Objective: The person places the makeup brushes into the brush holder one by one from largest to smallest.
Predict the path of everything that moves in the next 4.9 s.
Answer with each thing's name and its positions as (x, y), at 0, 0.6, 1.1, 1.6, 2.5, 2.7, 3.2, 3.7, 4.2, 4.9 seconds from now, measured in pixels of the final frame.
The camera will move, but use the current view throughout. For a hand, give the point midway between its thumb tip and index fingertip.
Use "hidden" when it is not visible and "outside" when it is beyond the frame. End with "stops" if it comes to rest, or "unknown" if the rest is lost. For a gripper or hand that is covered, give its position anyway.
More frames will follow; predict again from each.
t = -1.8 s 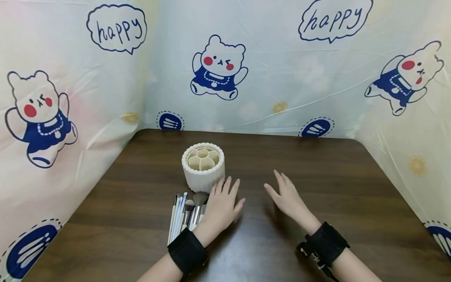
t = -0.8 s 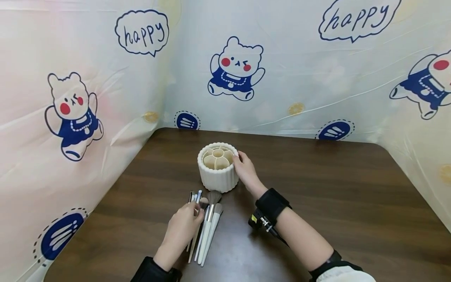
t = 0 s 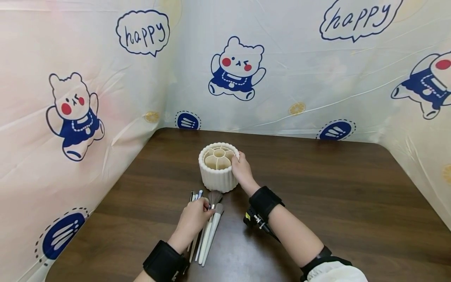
cream ribbed brush holder: (219, 168) (224, 167) (235, 170) (248, 175) (282, 197) (286, 202) (292, 210) (292, 216) stops
large dark powder brush: (209, 221) (212, 221) (216, 221) (215, 222) (217, 220) (218, 218) (219, 204) (234, 180) (258, 159) (291, 164)
left hand: (205, 212) (208, 214) (212, 214) (212, 214) (210, 212) (210, 209) (213, 196) (227, 171) (251, 151) (289, 159)
right hand: (230, 153) (234, 154) (246, 156) (260, 160) (297, 181) (301, 186) (307, 193) (308, 198) stops

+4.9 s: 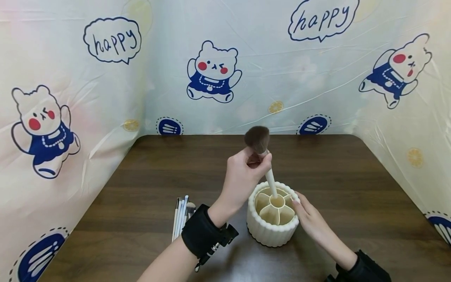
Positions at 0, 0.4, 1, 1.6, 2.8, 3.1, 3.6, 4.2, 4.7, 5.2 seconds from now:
large dark powder brush: (266, 163) (272, 172) (274, 184) (277, 192) (278, 195) stops
beige brush with dark ferrule: (190, 213) (190, 213) (190, 213) (190, 213) (190, 213) (190, 213) (190, 213) (190, 213) (190, 213) (181, 230)
left hand: (264, 158) (271, 171) (272, 188) (273, 198) (273, 199) (271, 197) (246, 190) (193, 190) (180, 209) (185, 215)

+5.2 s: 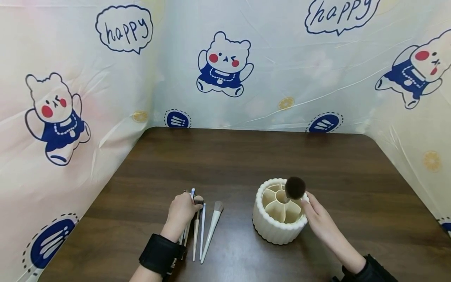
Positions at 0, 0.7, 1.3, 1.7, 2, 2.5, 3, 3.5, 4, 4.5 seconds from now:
beige brush with dark ferrule: (196, 226) (199, 224) (198, 219) (201, 204) (204, 186) (231, 163) (259, 154) (272, 166) (276, 178) (278, 182)
left hand: (192, 208) (195, 208) (193, 201) (191, 190) (197, 175) (221, 152) (250, 145) (266, 162) (271, 179) (273, 183)

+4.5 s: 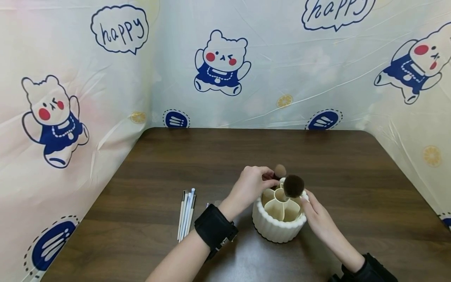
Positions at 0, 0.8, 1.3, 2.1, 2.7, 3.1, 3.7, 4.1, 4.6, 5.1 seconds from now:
white brush with gray angled bristles: (211, 230) (211, 230) (211, 230) (211, 230) (211, 230) (211, 230) (211, 229) (211, 229) (211, 227) (215, 205)
left hand: (272, 181) (273, 183) (261, 176) (228, 184) (216, 198) (212, 210) (209, 215) (210, 217) (209, 215) (212, 193)

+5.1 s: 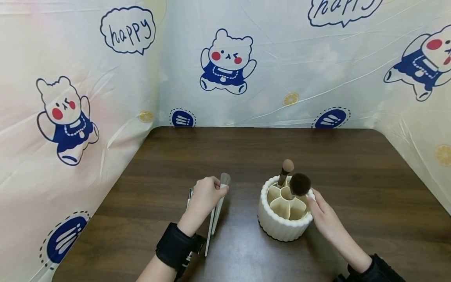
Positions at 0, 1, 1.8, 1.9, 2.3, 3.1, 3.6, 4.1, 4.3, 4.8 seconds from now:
white brush with gray angled bristles: (220, 202) (255, 168) (274, 192) (275, 194) (275, 194) (273, 195) (273, 194) stops
left hand: (218, 191) (247, 162) (268, 193) (269, 196) (269, 198) (269, 196) (266, 194) (251, 194) (256, 202) (257, 193)

